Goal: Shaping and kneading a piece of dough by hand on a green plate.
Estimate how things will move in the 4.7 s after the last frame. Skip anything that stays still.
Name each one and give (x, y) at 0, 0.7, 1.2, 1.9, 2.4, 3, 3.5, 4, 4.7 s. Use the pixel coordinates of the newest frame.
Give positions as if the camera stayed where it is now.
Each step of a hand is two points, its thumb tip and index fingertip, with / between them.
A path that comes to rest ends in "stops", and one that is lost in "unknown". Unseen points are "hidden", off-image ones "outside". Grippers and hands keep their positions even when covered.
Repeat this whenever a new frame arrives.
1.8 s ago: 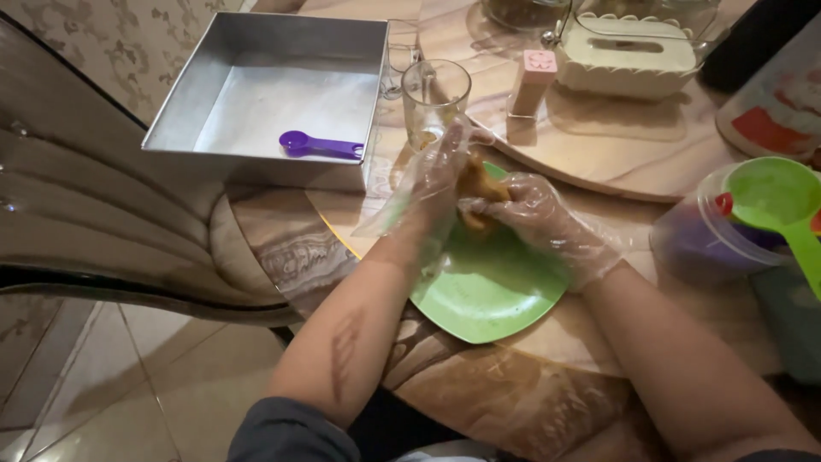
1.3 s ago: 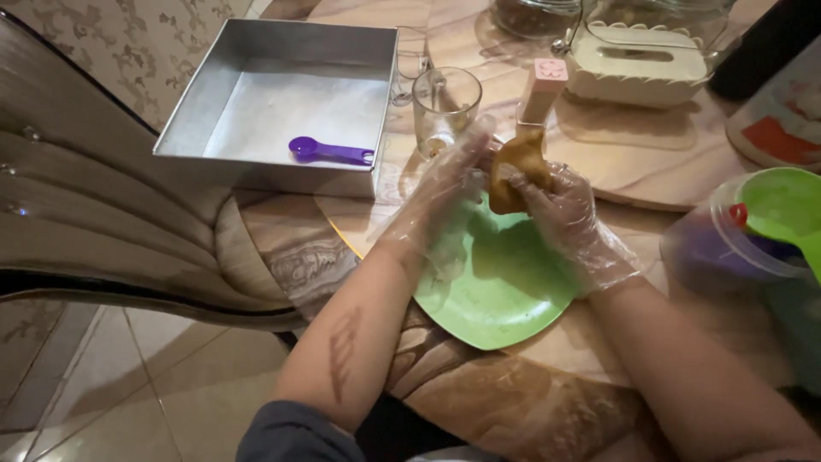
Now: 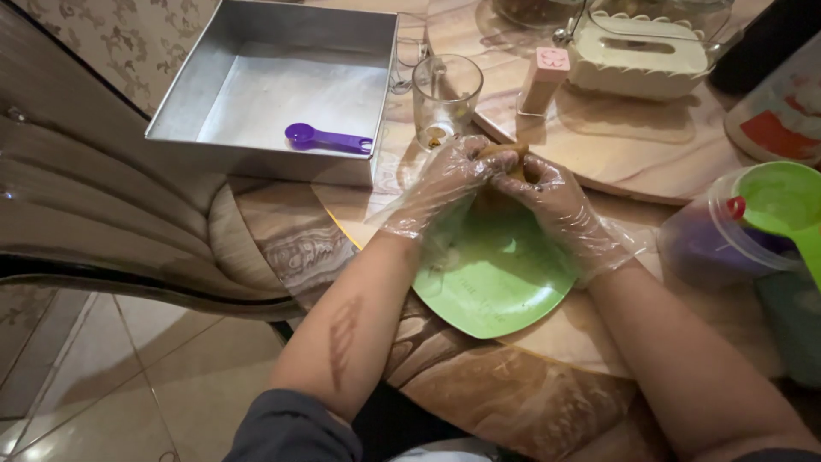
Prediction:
brown dough lump: (503, 177) (504, 198) (517, 183) (511, 196) (505, 206) (501, 201) (500, 165) (502, 183) (504, 192)
left hand: (521, 159)/(511, 161) (521, 160)/(507, 165) (513, 156)/(519, 158) (536, 178)/(520, 176) (526, 165)/(524, 169) (499, 170)/(492, 152) (498, 179)/(495, 140) (529, 178)/(516, 158) (501, 144)/(503, 151)
right hand: (486, 188)/(496, 176) (495, 199)/(518, 206) (506, 159)/(521, 173) (514, 168)/(505, 171) (503, 181)/(501, 175) (518, 163)/(522, 175) (499, 170)/(498, 175) (493, 197)/(486, 183) (496, 168)/(506, 174)

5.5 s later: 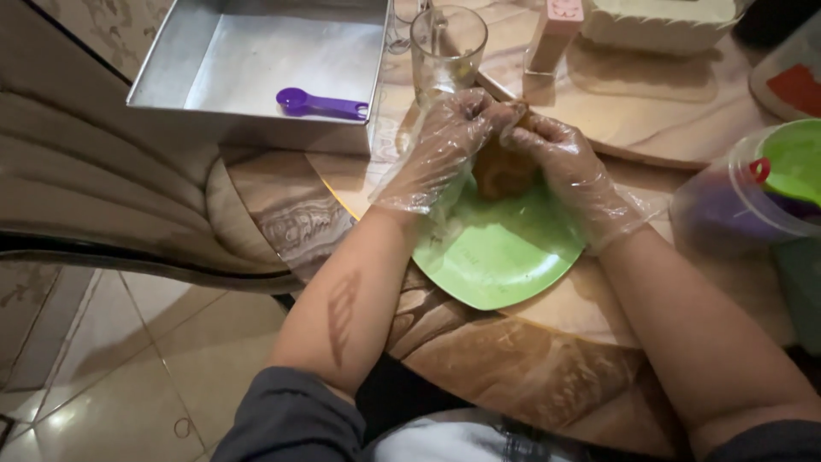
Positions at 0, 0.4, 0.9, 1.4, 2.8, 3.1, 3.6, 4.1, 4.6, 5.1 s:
left hand: (532, 106)/(516, 120) (531, 112)/(521, 115) (542, 138)/(529, 130) (532, 147)/(519, 145) (530, 148)/(514, 144) (518, 136)/(506, 139) (508, 93)/(501, 113) (521, 114)/(525, 109) (528, 151)/(525, 110) (543, 159)/(539, 128)
right hand: (499, 138)/(498, 127) (490, 157)/(502, 142) (497, 162)/(493, 143) (488, 175)/(491, 162) (471, 190)/(473, 159) (467, 195)/(478, 181) (473, 191)/(477, 171) (476, 198)/(478, 174) (475, 200)/(472, 171) (479, 192)/(476, 163)

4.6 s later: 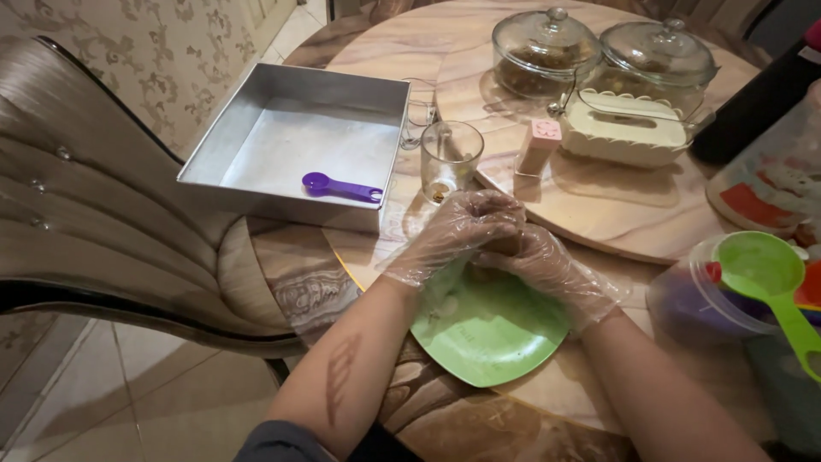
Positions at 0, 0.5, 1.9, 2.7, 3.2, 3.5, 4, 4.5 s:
brown dough lump: (498, 248) (495, 260) (491, 225) (495, 248) (491, 254) (493, 262) (490, 256) (496, 269)
left hand: (519, 238)/(516, 203) (533, 247)/(529, 220) (492, 178)/(489, 161) (498, 216)/(494, 209) (503, 231)/(500, 216) (511, 231)/(511, 226) (488, 225)/(500, 220) (508, 225)/(514, 219)
right hand: (471, 278)/(468, 252) (474, 271)/(473, 245) (471, 264)/(479, 249) (495, 240)/(501, 215) (499, 253)/(492, 236) (494, 267)/(509, 182) (485, 268)/(477, 237) (501, 259)/(506, 204)

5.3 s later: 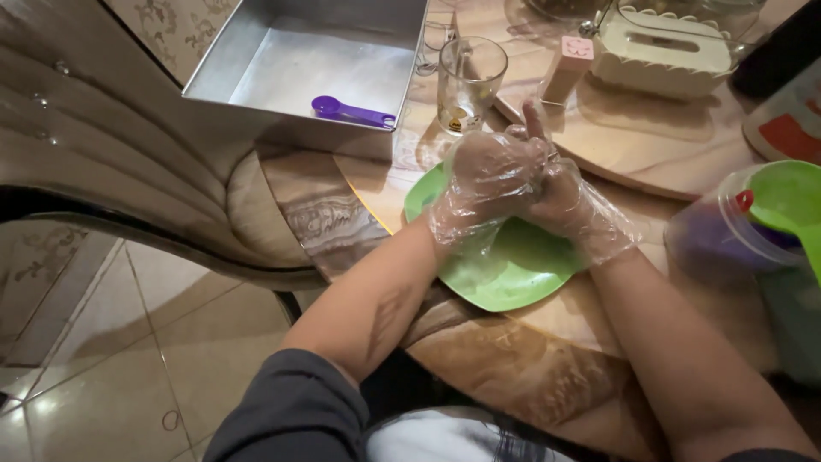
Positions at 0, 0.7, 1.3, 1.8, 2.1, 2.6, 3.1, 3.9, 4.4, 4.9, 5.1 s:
brown dough lump: (520, 183) (526, 175) (532, 175) (538, 174) (533, 178) (523, 185) (515, 191) (532, 191) (490, 143) (540, 139) (543, 147)
left hand: (537, 147)/(537, 144) (537, 150)/(525, 142) (534, 148)/(534, 116) (559, 144)/(541, 140) (563, 153)/(555, 168) (543, 146)/(536, 115) (524, 180)/(523, 153) (529, 197)/(562, 182) (522, 131)/(513, 125) (488, 81)/(535, 101) (478, 100)/(548, 113)
right hand: (488, 199)/(501, 134) (495, 192)/(509, 174) (497, 201)/(504, 142) (510, 187)/(538, 91) (515, 183)/(525, 106) (505, 207)/(519, 109) (504, 221)/(499, 178) (570, 218)/(535, 185) (531, 176)/(541, 181) (519, 149)/(528, 103) (510, 157)/(528, 117)

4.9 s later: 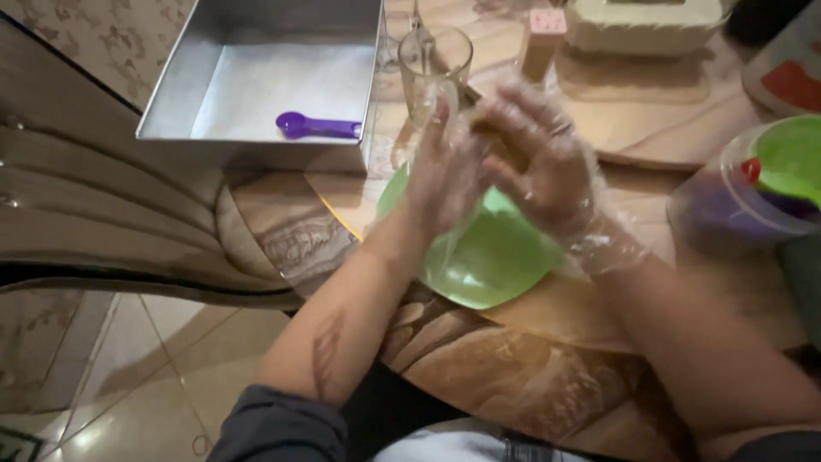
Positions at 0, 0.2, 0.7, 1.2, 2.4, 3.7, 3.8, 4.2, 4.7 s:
brown dough lump: (502, 144) (510, 147) (523, 173) (541, 164) (451, 156) (499, 156) (502, 155) (512, 178) (526, 156)
left hand: (437, 91)/(490, 105) (435, 107)/(512, 110) (461, 125)/(488, 159) (449, 103)/(536, 128) (456, 101)/(465, 140) (463, 148)/(514, 138) (442, 110)/(513, 122) (446, 124)/(498, 137) (453, 90)/(535, 131)
right hand: (482, 157)/(485, 107) (475, 165)/(490, 118) (491, 162)/(509, 172) (544, 115)/(552, 144) (542, 111)/(524, 129) (461, 184)/(472, 120) (467, 176)/(476, 132) (472, 168)/(497, 183) (502, 143)/(517, 179)

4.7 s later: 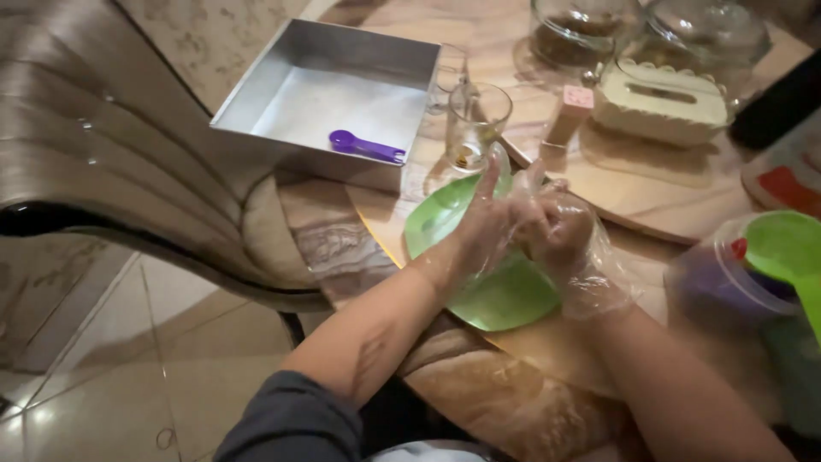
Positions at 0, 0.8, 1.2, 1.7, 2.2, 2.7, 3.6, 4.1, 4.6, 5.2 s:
brown dough lump: (545, 218) (495, 183) (484, 191) (488, 170) (551, 183) (534, 186) (542, 204) (572, 199) (563, 198) (508, 186)
left hand: (494, 154)/(557, 199) (491, 151)/(506, 154) (482, 136)/(485, 168) (464, 137)/(483, 127) (464, 140)/(549, 148) (550, 208)/(540, 179) (522, 167)/(526, 158) (490, 153)/(525, 168) (514, 174)/(524, 162) (557, 201)/(537, 170)
right hand: (527, 204)/(534, 237) (517, 237)/(503, 194) (539, 217)/(519, 178) (536, 200)/(526, 173) (519, 210)/(526, 173) (527, 192)/(516, 181) (504, 209)/(522, 199) (536, 188)/(558, 197) (539, 190)/(550, 196) (504, 217)/(507, 175)

